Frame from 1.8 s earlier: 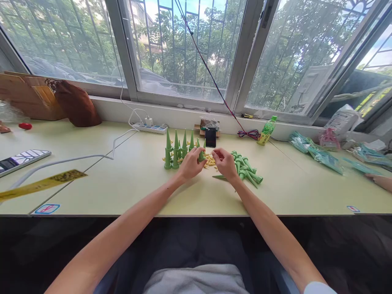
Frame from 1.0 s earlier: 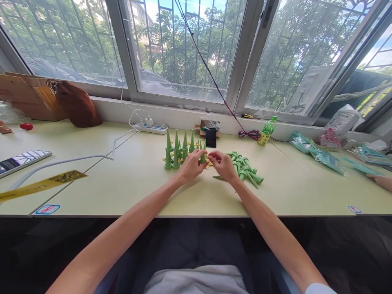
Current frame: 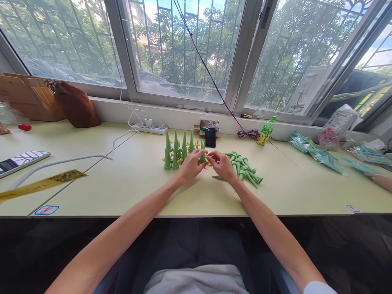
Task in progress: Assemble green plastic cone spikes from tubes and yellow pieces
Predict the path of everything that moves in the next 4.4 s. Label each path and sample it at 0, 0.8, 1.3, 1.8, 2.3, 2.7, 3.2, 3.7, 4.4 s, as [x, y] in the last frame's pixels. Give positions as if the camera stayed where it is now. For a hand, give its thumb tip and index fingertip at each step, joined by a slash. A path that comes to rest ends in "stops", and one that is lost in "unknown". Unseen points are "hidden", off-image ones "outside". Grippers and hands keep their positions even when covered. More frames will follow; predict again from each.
right hand: [207, 157]/[207, 158] [207, 157]/[208, 160] [207, 156]/[209, 161] [207, 157]/[208, 159] [207, 156]/[210, 161] [208, 155]/[211, 162] [208, 155]/[214, 164] [207, 157]/[210, 162] [208, 156]/[210, 163]

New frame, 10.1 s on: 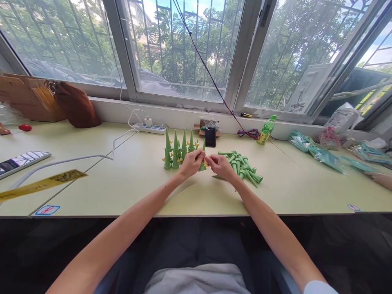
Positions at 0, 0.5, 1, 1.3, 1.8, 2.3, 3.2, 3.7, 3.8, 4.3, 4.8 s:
green plastic cone: [203, 159] [203, 160] [203, 160] [203, 160] [203, 161] [203, 161] [204, 162] [204, 163] [204, 163] [205, 164] [206, 169]
left hand: [205, 153]/[201, 161] [205, 152]/[201, 161] [206, 153]/[201, 161] [206, 152]/[201, 161] [206, 153]/[201, 162] [206, 152]/[201, 161] [207, 154]/[206, 151] [208, 156]/[208, 151] [208, 156]/[209, 151] [206, 156]/[209, 151] [209, 162]/[211, 148]
right hand: [205, 158]/[212, 166] [205, 157]/[212, 167] [205, 158]/[213, 166] [205, 157]/[212, 166] [205, 157]/[210, 168] [205, 157]/[212, 166] [206, 156]/[212, 167] [208, 154]/[213, 165] [210, 152]/[214, 163] [211, 152]/[213, 162] [205, 158]/[208, 160]

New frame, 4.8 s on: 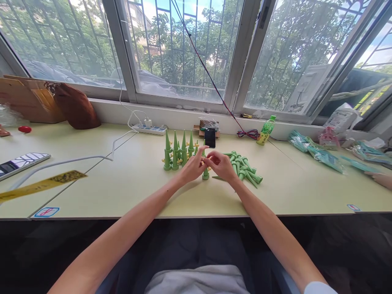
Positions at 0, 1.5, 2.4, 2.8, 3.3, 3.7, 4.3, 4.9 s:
green plastic cone: [206, 170] [211, 143] [208, 153] stops
green plastic cone: hidden hidden hidden hidden hidden [220, 156] [215, 149] [207, 158]
left hand: [209, 163]/[211, 149] [207, 162]/[204, 168] [208, 163]/[204, 171] [208, 163]/[203, 171] [209, 166]/[203, 173] [209, 166]/[203, 173] [205, 152]/[204, 157] [211, 158]/[208, 158]
right hand: [205, 159]/[207, 161] [216, 136]/[216, 139] [211, 144]/[210, 148] [218, 136]/[217, 146] [218, 154]/[219, 152] [219, 156]/[218, 153] [211, 153]/[210, 146] [210, 161]/[204, 151]

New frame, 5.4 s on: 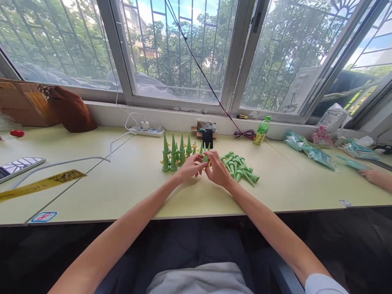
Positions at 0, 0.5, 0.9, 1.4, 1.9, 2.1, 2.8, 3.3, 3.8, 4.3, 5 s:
small yellow plastic piece: hidden hidden hidden hidden hidden hidden hidden [212, 162] [207, 153] stops
right hand: [208, 165]/[202, 154] [218, 159]/[215, 152] [211, 162]/[210, 160] [209, 162]/[211, 164] [212, 161]/[212, 165] [213, 161]/[213, 165] [215, 163]/[212, 161] [215, 161]/[212, 160] [211, 156]/[205, 155] stops

